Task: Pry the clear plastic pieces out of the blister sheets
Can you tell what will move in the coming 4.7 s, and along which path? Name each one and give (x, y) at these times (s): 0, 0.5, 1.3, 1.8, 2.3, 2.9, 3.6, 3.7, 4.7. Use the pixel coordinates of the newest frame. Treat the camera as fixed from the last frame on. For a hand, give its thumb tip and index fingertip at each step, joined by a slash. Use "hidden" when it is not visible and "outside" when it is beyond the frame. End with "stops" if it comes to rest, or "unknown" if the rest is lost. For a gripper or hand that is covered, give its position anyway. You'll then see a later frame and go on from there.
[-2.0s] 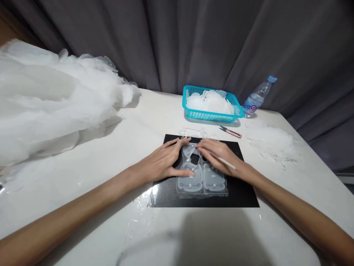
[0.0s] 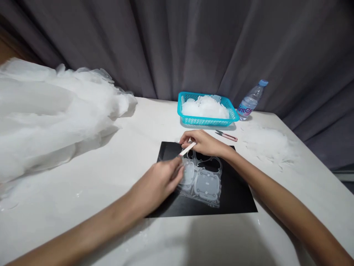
white flat prying tool: (188, 149) (199, 158) (199, 161) (200, 148) (211, 168) (210, 165) (236, 116) (243, 131) (239, 183)
small clear blister sheet: (199, 171) (198, 174) (200, 173) (201, 167) (200, 156) stops
clear plastic piece: (180, 171) (180, 170) (183, 175) (185, 171) (184, 165) (189, 163) hidden hidden hidden
left hand: (184, 170)/(180, 177) (181, 167)/(186, 164) (189, 169)/(188, 173) (189, 173)/(189, 175) (186, 169)/(191, 166) (185, 164)/(189, 161) (189, 180)/(191, 155) (190, 176)/(188, 151) (197, 192)/(210, 182)
right hand: (184, 145)/(181, 146) (188, 163)/(189, 163) (189, 165)/(192, 167) (194, 143)/(194, 146) (194, 171)/(198, 169) (197, 159)/(198, 158) (229, 105)/(224, 113) (233, 120)/(222, 128) (216, 182)/(213, 183)

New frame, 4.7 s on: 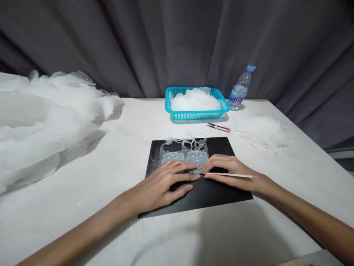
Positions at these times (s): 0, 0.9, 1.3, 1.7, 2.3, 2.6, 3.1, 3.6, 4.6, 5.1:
white flat prying tool: (231, 175) (229, 186) (238, 177) (233, 179) (234, 194) (232, 147) (229, 189) (202, 166) (208, 148) (209, 160)
small clear blister sheet: (185, 151) (185, 151) (185, 151) (185, 151) (185, 151) (185, 151) (185, 151) (185, 151) (192, 148) (189, 149)
clear plastic piece: (197, 160) (197, 160) (197, 160) (197, 160) (197, 162) (202, 146) (191, 175) (192, 178) (193, 172) (190, 174)
left hand: (191, 189)/(203, 178) (191, 188)/(203, 179) (190, 187)/(202, 178) (190, 188)/(203, 179) (188, 186)/(201, 177) (188, 186)/(201, 177) (192, 159)/(190, 161) (194, 165)/(190, 168) (188, 164)/(182, 171) (196, 164)/(191, 166)
right hand: (208, 177)/(205, 178) (205, 177)/(202, 179) (215, 176)/(211, 178) (213, 178)/(209, 179) (205, 176)/(198, 170) (212, 137)/(209, 143) (203, 190)/(188, 182) (189, 163)/(193, 166) (200, 143)/(201, 149) (196, 164)/(196, 164)

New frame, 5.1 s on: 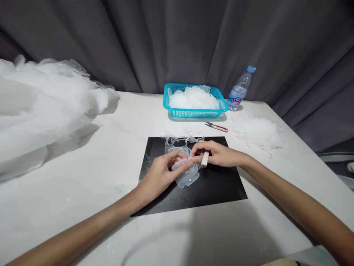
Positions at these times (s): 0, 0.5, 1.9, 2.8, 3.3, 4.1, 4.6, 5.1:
white flat prying tool: (205, 159) (204, 161) (215, 147) (221, 118) (225, 152) (215, 172) (215, 172) (215, 177)
clear plastic piece: (186, 172) (182, 172) (189, 173) (195, 117) hidden hidden hidden hidden
left hand: (192, 163)/(187, 164) (189, 161)/(186, 165) (186, 170)/(189, 170) (169, 164)/(172, 163) (170, 181)/(178, 178) (176, 190)/(189, 175) stops
right hand: (192, 163)/(192, 163) (193, 167)/(193, 163) (207, 146)/(205, 143) (199, 112)/(204, 114) (199, 134)/(187, 139) (195, 174)/(192, 175) stops

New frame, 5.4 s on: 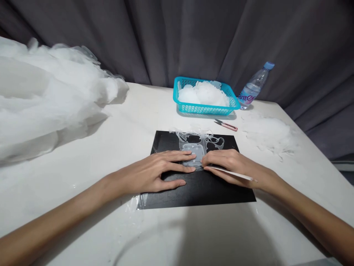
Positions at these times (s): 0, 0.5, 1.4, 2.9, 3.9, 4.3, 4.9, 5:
white flat prying tool: (230, 173) (230, 170) (218, 184) (218, 162) (202, 157) (195, 156) (219, 157) (214, 166)
small clear blister sheet: (201, 143) (201, 143) (201, 143) (196, 145) (191, 145) (192, 147) (192, 144) (192, 144)
clear plastic piece: (192, 154) (192, 154) (190, 149) (183, 165) (188, 172) (191, 170) (184, 161) (184, 160)
left hand: (182, 184)/(198, 170) (182, 184)/(198, 171) (192, 158)/(185, 168) (188, 156)/(177, 151) (187, 163)/(186, 167) (188, 171)/(188, 177) (187, 163)/(186, 163) (186, 163)/(185, 161)
right hand: (208, 168)/(204, 173) (208, 170)/(203, 173) (198, 164)/(190, 155) (200, 139)/(192, 146) (192, 158)/(195, 159) (193, 142)/(196, 148) (201, 150)/(193, 143) (199, 159)/(190, 157)

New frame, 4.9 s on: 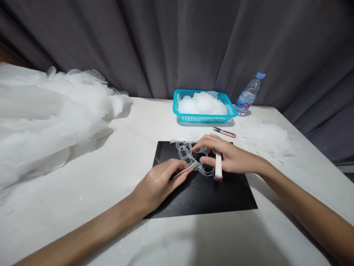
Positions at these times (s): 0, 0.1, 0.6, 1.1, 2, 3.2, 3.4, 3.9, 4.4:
white flat prying tool: (218, 165) (214, 174) (212, 170) (209, 173) (208, 172) (212, 158) (204, 167) (291, 104) (253, 117)
small clear blister sheet: (194, 157) (194, 157) (194, 157) (194, 157) (194, 157) (198, 156) (196, 155) (243, 129) (259, 142)
left hand: (188, 172)/(187, 171) (187, 172)/(186, 170) (187, 169)/(182, 169) (187, 172)/(185, 174) (186, 167)/(179, 159) (184, 169)/(183, 168) (182, 169)/(182, 169) (181, 169)/(181, 168) (182, 157)/(175, 153)
right hand: (201, 159)/(193, 153) (200, 167)/(191, 165) (196, 164)/(194, 167) (195, 168)/(188, 165) (194, 169)/(195, 171) (201, 155)/(201, 147) (197, 165)/(194, 152) (253, 110)/(254, 115) (238, 120)/(235, 118)

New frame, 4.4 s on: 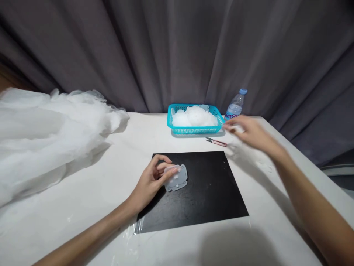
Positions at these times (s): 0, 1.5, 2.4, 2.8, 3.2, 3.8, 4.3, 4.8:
white flat prying tool: (239, 129) (225, 173) (220, 176) (220, 175) (221, 175) (214, 198) (212, 192) (214, 165)
large translucent blister sheet: hidden (22, 137) (32, 137) (18, 116) (18, 90) (163, 184) (166, 192) (169, 189)
left hand: (176, 169)/(169, 165) (84, 148)/(71, 146) (30, 114)/(23, 110) outside outside (172, 168)/(160, 179) (169, 162)/(160, 155) (186, 152)/(187, 147)
right hand: (226, 132)/(224, 130) (222, 158)/(223, 162) (217, 161)/(219, 165) (216, 162)/(219, 165) (217, 161)/(219, 165) (203, 185)/(203, 173) (205, 180)/(204, 166) (198, 160)/(196, 146)

